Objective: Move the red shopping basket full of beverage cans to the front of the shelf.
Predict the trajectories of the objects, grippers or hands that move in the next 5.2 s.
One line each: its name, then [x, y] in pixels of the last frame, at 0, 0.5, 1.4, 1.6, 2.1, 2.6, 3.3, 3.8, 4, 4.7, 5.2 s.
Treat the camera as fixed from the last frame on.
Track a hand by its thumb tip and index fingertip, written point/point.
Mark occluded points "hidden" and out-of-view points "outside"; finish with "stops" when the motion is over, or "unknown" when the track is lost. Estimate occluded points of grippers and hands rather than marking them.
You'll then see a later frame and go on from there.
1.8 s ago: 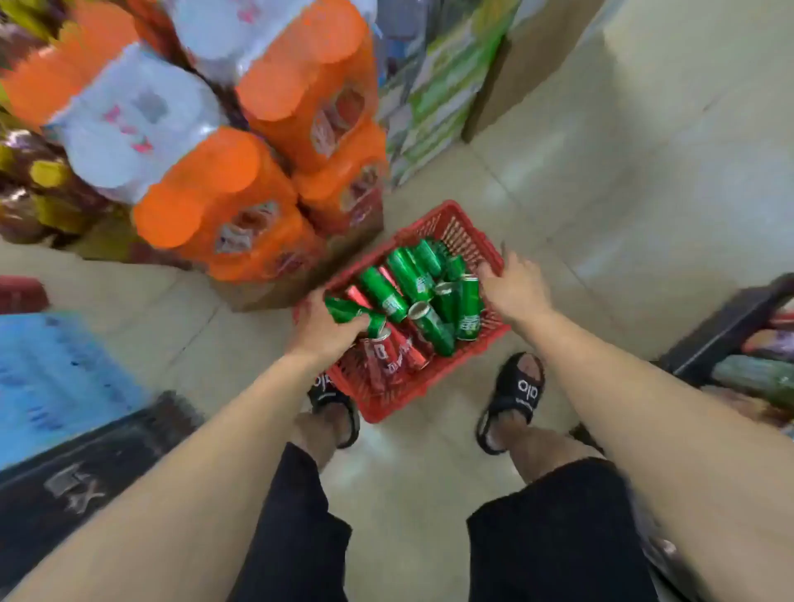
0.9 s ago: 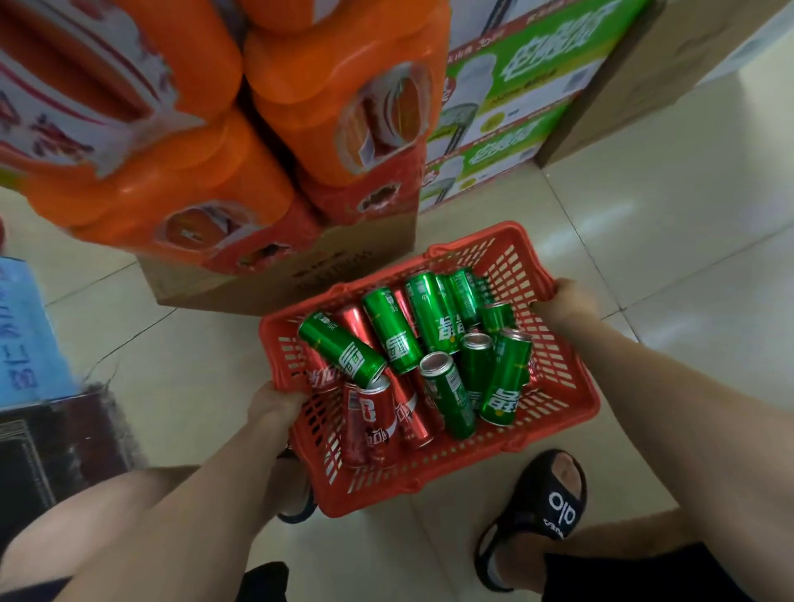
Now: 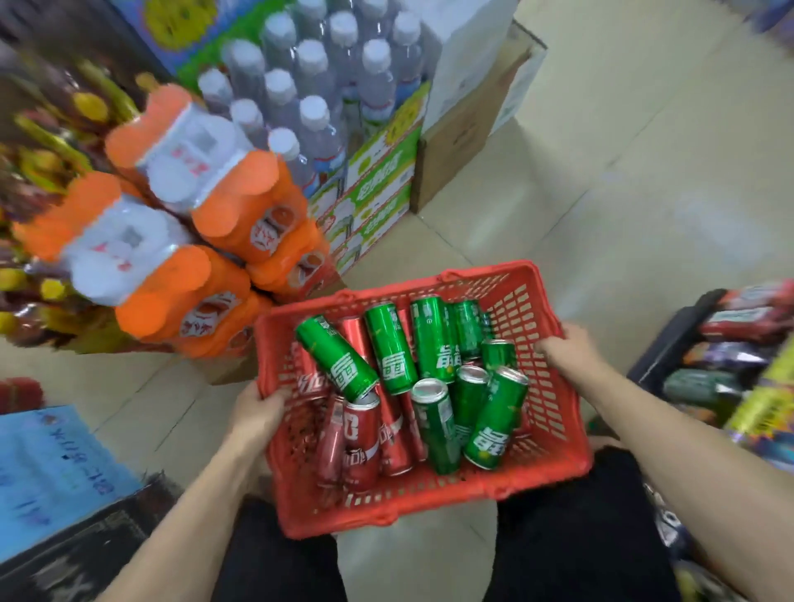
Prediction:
red plastic shopping basket: [419, 397] outside hidden hidden hidden hidden hidden hidden hidden hidden hidden
left hand: [292, 391]/[290, 383] [256, 274]/[252, 276] unknown
right hand: [536, 350]/[531, 340] outside unknown

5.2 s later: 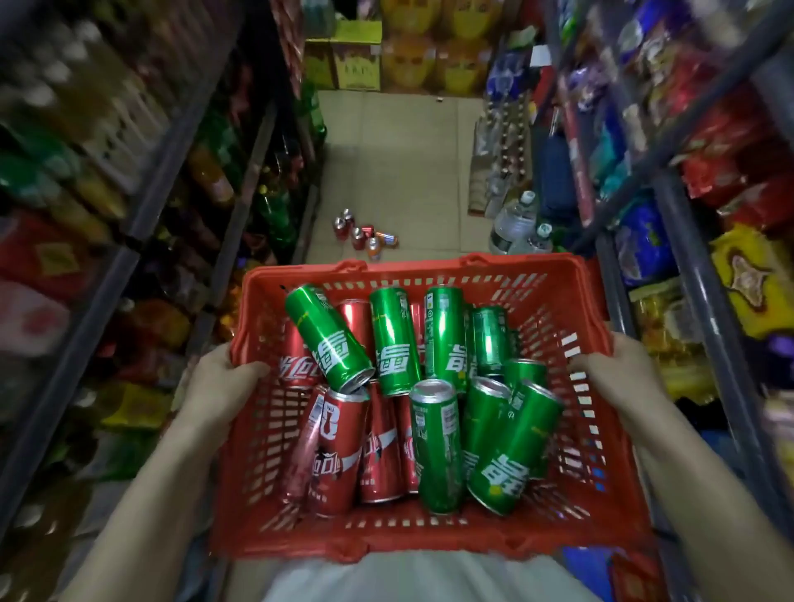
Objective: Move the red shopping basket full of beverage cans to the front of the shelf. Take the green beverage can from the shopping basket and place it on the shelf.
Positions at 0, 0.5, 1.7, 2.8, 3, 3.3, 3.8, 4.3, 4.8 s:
red plastic shopping basket: [424, 407] [425, 180] [340, 249] [335, 258] [335, 258] [336, 259] [336, 252] stops
bunch of four green Sprite cans: [480, 437] [480, 437] [480, 437] [480, 437] [480, 437] [480, 437] [480, 437] [347, 259] [348, 259]
left hand: [272, 367]/[268, 356] [310, 261]/[309, 253] [323, 313]/[317, 311] [322, 310]/[318, 307] [322, 311]/[318, 306] [319, 313]/[318, 317] [339, 259]/[324, 274] [346, 255]/[337, 273] [347, 257]/[340, 262]
right hand: [570, 368]/[566, 355] [487, 150]/[487, 148] [340, 219]/[336, 218] [330, 232]/[328, 232] [329, 232]/[328, 232] [328, 233]/[326, 234] [324, 225]/[326, 220] [342, 253]/[346, 250] [339, 250]/[339, 243]

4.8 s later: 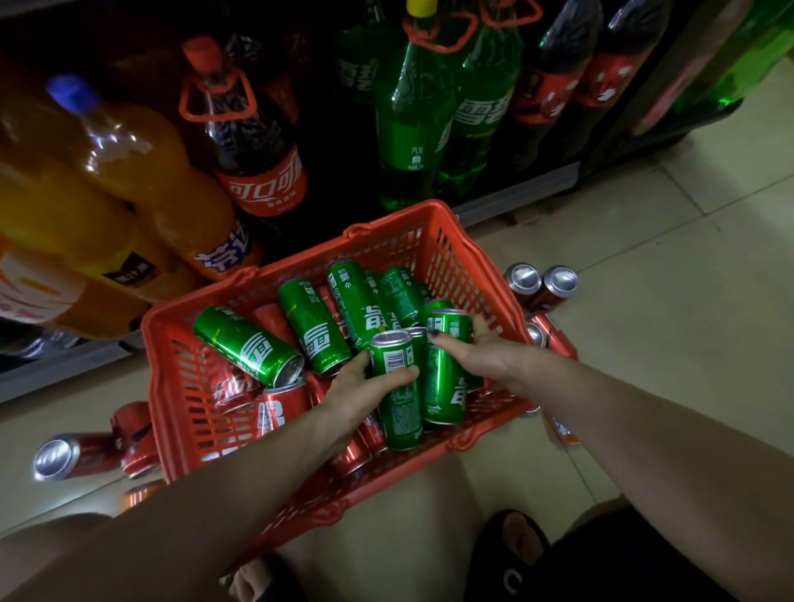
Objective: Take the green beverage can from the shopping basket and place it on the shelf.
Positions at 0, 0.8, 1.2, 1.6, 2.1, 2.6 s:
bunch of four green Sprite cans: [422, 372] [423, 373] [422, 370] [424, 359] [403, 311] [384, 288]
left hand: [418, 374]/[402, 355] [432, 360]/[421, 348] [435, 359]/[423, 344] [441, 345]/[425, 328] [420, 290]/[399, 272] [390, 258]/[372, 235]
right hand: [430, 337]/[462, 316] [427, 344]/[440, 335] [430, 346]/[421, 337] [430, 346]/[423, 316] [406, 298]/[407, 268] [378, 271]/[384, 248]

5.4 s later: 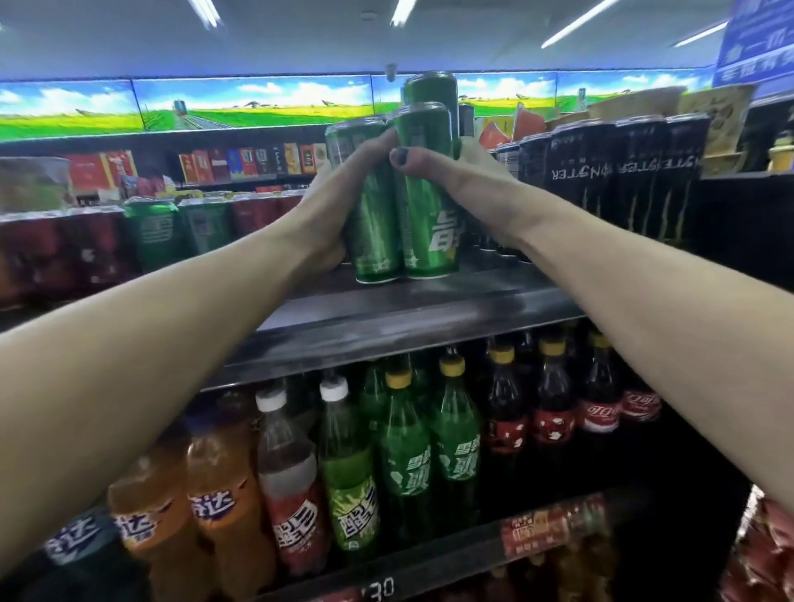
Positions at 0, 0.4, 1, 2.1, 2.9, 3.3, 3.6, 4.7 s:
bunch of four green Sprite cans: hidden hidden [399, 210] [433, 205] [454, 202] [455, 202] [455, 203] hidden

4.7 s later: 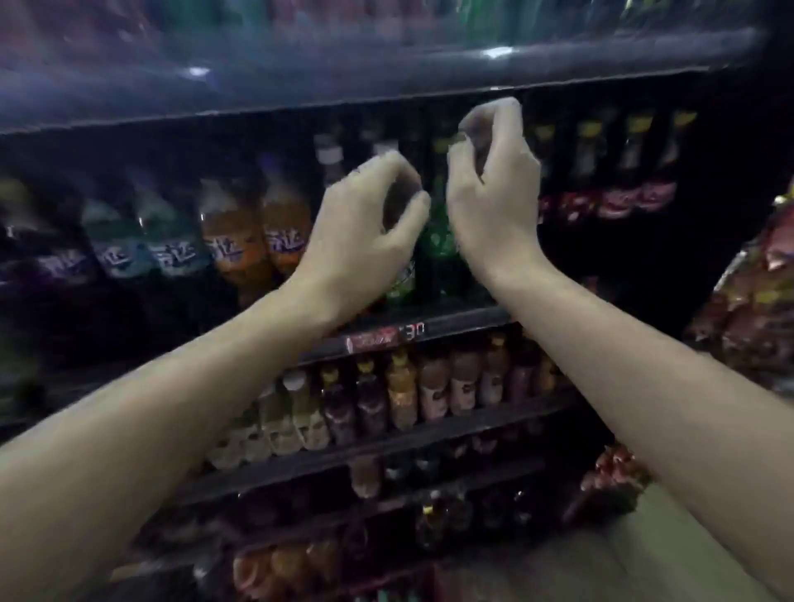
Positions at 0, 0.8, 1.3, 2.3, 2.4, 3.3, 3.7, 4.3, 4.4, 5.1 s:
bunch of three green Sprite cans: hidden outside outside outside outside outside outside [389, 450] [388, 392] outside
left hand: [418, 196]/[413, 204] [354, 594]/[340, 592] outside outside outside outside outside [411, 466]/[374, 402] [414, 411]/[373, 340] outside
right hand: [466, 139]/[465, 138] [390, 590]/[398, 583] outside outside outside outside outside/[375, 598] [389, 440]/[399, 401] [393, 379]/[403, 345] outside

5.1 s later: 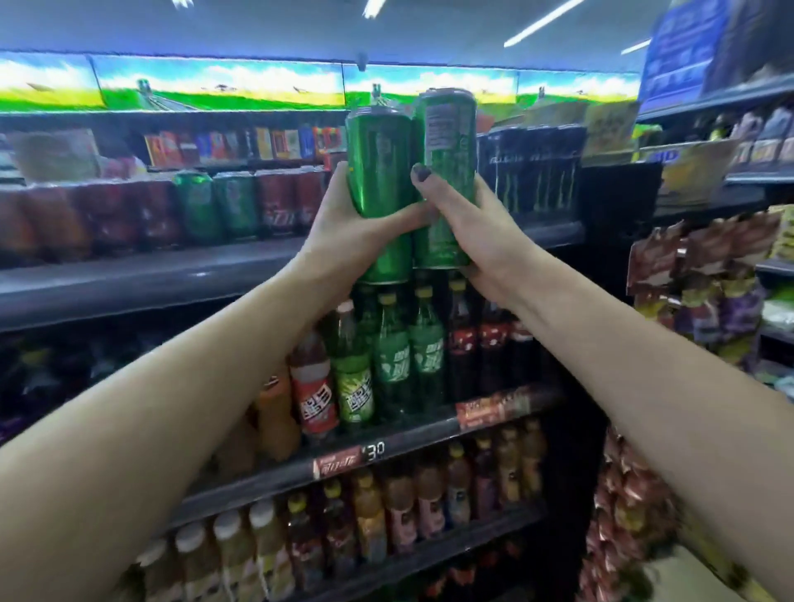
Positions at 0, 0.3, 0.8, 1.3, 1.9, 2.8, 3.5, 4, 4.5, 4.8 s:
bunch of three green Sprite cans: [412, 186] [426, 129] [427, 160] [428, 176] [432, 178] [446, 178] [452, 176] [452, 176] [452, 187] hidden
left hand: [433, 210]/[395, 174] [446, 148]/[410, 119] [433, 176]/[423, 156] [436, 198]/[421, 177] [437, 201]/[408, 187] [438, 197]/[394, 183] [424, 197]/[393, 181] [428, 194]/[399, 182] [395, 252]/[387, 242] [341, 460]/[337, 455]
right hand: [405, 163]/[436, 165] [424, 101]/[420, 107] [423, 138]/[421, 145] [420, 171]/[444, 179] [444, 184]/[479, 153] [467, 186]/[481, 181] [472, 196]/[482, 189] [473, 195]/[481, 189] [415, 264]/[424, 261] [366, 451]/[366, 440]

